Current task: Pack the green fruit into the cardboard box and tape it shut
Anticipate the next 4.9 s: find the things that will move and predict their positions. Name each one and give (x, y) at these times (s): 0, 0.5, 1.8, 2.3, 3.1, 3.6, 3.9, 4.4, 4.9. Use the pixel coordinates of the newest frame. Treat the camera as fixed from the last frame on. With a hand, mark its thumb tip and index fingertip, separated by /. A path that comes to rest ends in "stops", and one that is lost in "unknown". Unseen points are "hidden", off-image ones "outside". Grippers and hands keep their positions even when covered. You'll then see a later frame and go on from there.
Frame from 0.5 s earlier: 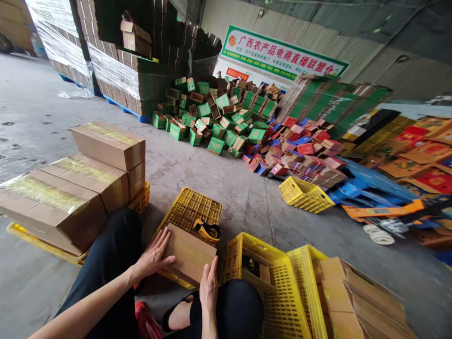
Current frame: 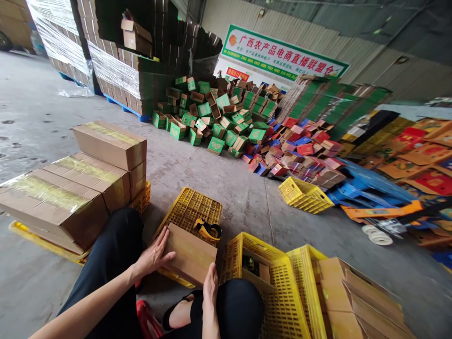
left hand: (172, 252)/(167, 229) (180, 267)/(178, 240) (170, 247)/(168, 228) (170, 239)/(172, 228) (170, 241)/(167, 227) (177, 251)/(173, 231) (187, 268)/(188, 247) (183, 261)/(180, 240) (185, 268)/(184, 244)

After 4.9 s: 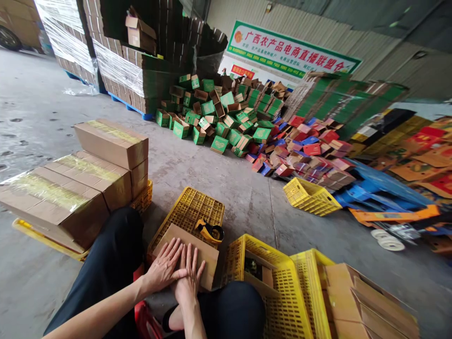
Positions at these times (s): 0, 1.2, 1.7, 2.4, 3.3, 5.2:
small taped cardboard box: (187, 255) (190, 256) (188, 254) (187, 252) (188, 252) (194, 247)
left hand: (185, 271)/(185, 246) (172, 249)/(171, 230) (171, 246)/(169, 229) (171, 245)/(169, 229) (176, 253)/(178, 238) (200, 264)/(200, 236)
right hand: (180, 265)/(183, 246) (204, 269)/(216, 257) (197, 266)/(215, 256) (183, 262)/(201, 252) (182, 262)/(194, 249) (206, 247)/(213, 235)

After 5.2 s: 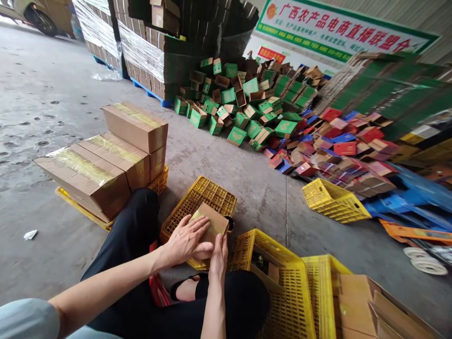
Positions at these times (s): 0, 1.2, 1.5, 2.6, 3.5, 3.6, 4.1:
small taped cardboard box: (206, 234) (203, 231) (202, 231) (199, 241) (201, 237) stops
left hand: (212, 250)/(213, 224) (193, 243)/(201, 221) (183, 217)/(193, 212) (184, 211)/(183, 212) (193, 240)/(192, 219) (197, 248)/(201, 228) (191, 236)/(190, 217)
right hand: (218, 236)/(224, 226) (203, 221)/(201, 211) (197, 223)/(200, 210) (224, 251)/(229, 240) (203, 247)/(208, 234) (198, 243)/(202, 231) (206, 248)/(217, 235)

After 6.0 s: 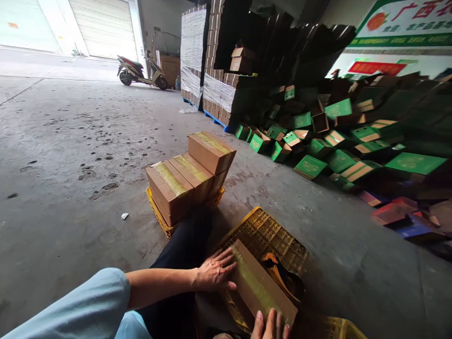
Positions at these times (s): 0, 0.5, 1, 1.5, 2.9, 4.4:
small taped cardboard box: (257, 288) (255, 292) (251, 291) (250, 293) (252, 295) (264, 299)
left hand: (235, 293)/(236, 264) (247, 320)/(253, 285) (239, 315)/(245, 290) (232, 291)/(233, 263) (228, 267)/(234, 256) outside/(294, 321)
right hand: (259, 312)/(271, 302) (245, 310)/(258, 297) (243, 312)/(253, 300) (254, 312)/(265, 306) (238, 276)/(241, 265) (271, 331)/(271, 313)

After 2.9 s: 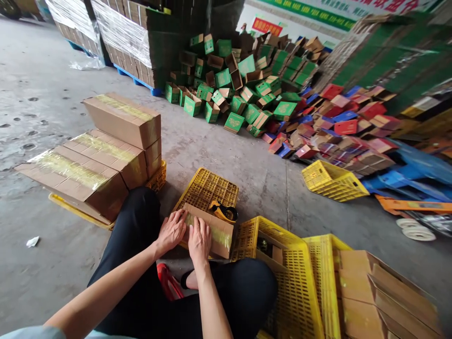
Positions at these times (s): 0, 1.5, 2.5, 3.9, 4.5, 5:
small taped cardboard box: (206, 232) (213, 230) (216, 231) stops
left hand: (185, 223)/(188, 212) (224, 262)/(231, 233) (228, 261)/(235, 238) (215, 261)/(220, 229) stops
right hand: (193, 225)/(194, 216) (221, 246)/(220, 235) (236, 225)/(236, 216) unknown

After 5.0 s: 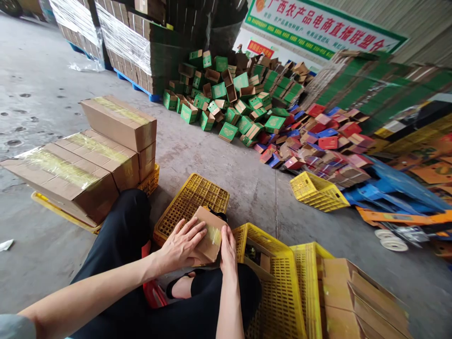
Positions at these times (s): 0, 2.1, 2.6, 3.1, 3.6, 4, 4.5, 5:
small taped cardboard box: (206, 234) (200, 256) (192, 239) stops
left hand: (201, 262)/(207, 232) (184, 226)/(184, 228) (173, 218)/(171, 211) (175, 230)/(179, 218) (191, 254)/(190, 231) (192, 256)/(191, 232) (192, 254)/(191, 232) (188, 250)/(188, 228)
right hand: (224, 225)/(223, 222) (228, 257)/(230, 246) (212, 250)/(213, 242) (218, 245)/(218, 240) (217, 245)/(221, 239) (201, 245)/(204, 236) stops

